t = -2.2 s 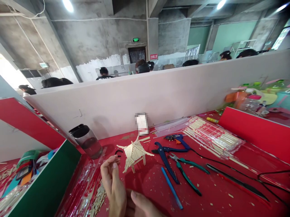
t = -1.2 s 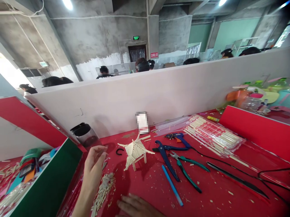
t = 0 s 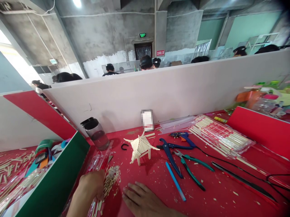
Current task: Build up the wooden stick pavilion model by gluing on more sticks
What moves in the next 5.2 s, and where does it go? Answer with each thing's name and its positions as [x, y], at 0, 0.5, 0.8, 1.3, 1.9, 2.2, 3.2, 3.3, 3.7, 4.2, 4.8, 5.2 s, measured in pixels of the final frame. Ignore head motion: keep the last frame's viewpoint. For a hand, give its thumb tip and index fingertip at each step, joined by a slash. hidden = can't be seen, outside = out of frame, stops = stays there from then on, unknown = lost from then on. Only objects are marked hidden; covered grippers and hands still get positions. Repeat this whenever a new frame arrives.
short wooden stick piece: hidden hidden hidden hidden [134, 188] [137, 178] [145, 164] stops
left hand: [95, 197]/[100, 189] [107, 181]/[110, 179] [107, 182]/[111, 181] [113, 175]/[113, 181] [130, 186]/[132, 185] [133, 159]/[129, 169] [143, 164]/[143, 171] [143, 163]/[143, 171] [142, 162]/[142, 170] [143, 161]/[143, 170] stops
right hand: outside/[121, 197] [128, 212]/[121, 197] [128, 210]/[121, 198] [127, 211]/[121, 201] [135, 194]/[135, 188] [136, 179]/[136, 178] [146, 164]/[146, 166] stops

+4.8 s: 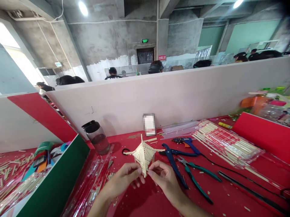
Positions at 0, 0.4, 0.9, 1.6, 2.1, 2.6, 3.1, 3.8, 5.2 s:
dark blue cutting pliers: [171, 159] [171, 159] [171, 159] [171, 159] [171, 159] [171, 159] [171, 159] [173, 150] [176, 197]
short wooden stick piece: [148, 171] [147, 170] [147, 168] [143, 172] [141, 178] [142, 176] [146, 177] [156, 190] [158, 184]
left hand: [145, 169]/[145, 179] [144, 167]/[143, 178] [144, 167]/[142, 176] [138, 165]/[135, 173] [145, 183]/[142, 182] [146, 178]/[144, 182] [151, 179]/[145, 179] [163, 194]/[154, 193] [163, 185]/[159, 190]
right hand: [147, 170]/[149, 173] [147, 171]/[149, 172] [145, 170]/[148, 172] [143, 173]/[144, 174] [141, 180]/[144, 179] [144, 189]/[147, 186] [172, 163]/[175, 147] [173, 153]/[173, 142] [179, 197]/[168, 194]

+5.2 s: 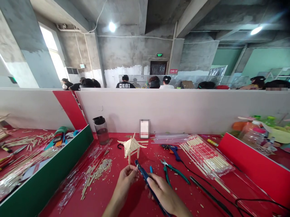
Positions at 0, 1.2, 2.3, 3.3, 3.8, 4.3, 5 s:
dark blue cutting pliers: [146, 176] [145, 175] [146, 175] [144, 174] [144, 174] [150, 168] [145, 172]
right hand: [148, 176]/[143, 178] [148, 178]/[143, 174] [149, 179]/[143, 175] [149, 179]/[145, 173] [150, 176]/[149, 182] [155, 170]/[154, 181] [151, 174]/[149, 183]

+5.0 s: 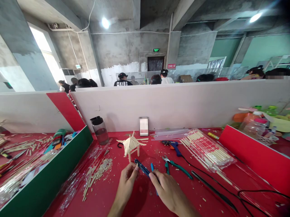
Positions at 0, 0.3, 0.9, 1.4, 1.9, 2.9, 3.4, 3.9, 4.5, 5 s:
dark blue cutting pliers: [145, 170] [145, 171] [145, 171] [146, 171] [146, 171] [146, 172] [146, 172] [147, 172] [154, 163] [168, 157]
left hand: [139, 165]/[138, 174] [140, 165]/[139, 175] [141, 166]/[138, 177] [140, 166]/[139, 175] [141, 166]/[140, 176] [141, 167]/[138, 176] [141, 167]/[138, 177] [142, 168]/[139, 177] [140, 166]/[140, 176] [142, 168]/[143, 178]
right hand: [151, 172]/[150, 180] [151, 172]/[150, 182] [151, 174]/[150, 182] [151, 174]/[153, 180] [152, 171]/[152, 184] [151, 174]/[150, 183] [152, 174]/[151, 184] [152, 174]/[153, 184] [157, 167]/[158, 165] [168, 159]/[170, 153]

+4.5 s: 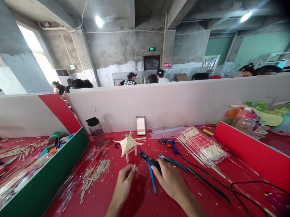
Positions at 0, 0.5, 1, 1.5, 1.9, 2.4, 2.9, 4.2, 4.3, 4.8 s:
dark blue cutting pliers: [151, 162] [165, 155] [171, 155] stops
short wooden stick piece: [135, 166] [137, 168] [141, 170] [144, 173] [143, 172] [142, 173] [143, 172] [143, 172] stops
left hand: [137, 166]/[137, 175] [139, 167]/[140, 177] [143, 171]/[143, 181] [146, 173]/[146, 184] [143, 171]/[143, 175] [140, 174]/[142, 177] stops
right hand: [154, 165]/[156, 163] [165, 158]/[167, 151] [156, 161]/[152, 160] [147, 171]/[146, 174] [145, 172]/[145, 174] [144, 173]/[143, 175] [144, 173]/[142, 174] [144, 178]/[142, 178] [144, 177]/[142, 177] [142, 181]/[140, 175]

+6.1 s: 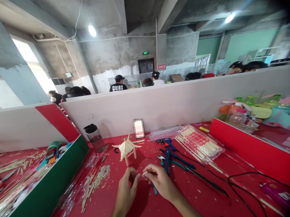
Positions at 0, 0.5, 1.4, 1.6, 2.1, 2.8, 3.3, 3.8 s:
short wooden stick piece: [145, 173] [143, 175] [144, 176] [144, 176] [143, 177] [138, 169] [125, 156] [128, 158]
left hand: [138, 174]/[137, 178] [142, 177]/[142, 181] [142, 177]/[143, 183] [142, 177]/[143, 183] [143, 178]/[144, 185] [121, 170]/[123, 173] [121, 152]/[118, 160] [124, 155]/[122, 160]
right hand: [145, 172]/[144, 175] [144, 174]/[144, 176] [147, 174]/[145, 179] [147, 174]/[145, 179] [144, 174]/[145, 179] [137, 170]/[139, 169] [125, 157]/[126, 158] [129, 157]/[130, 159]

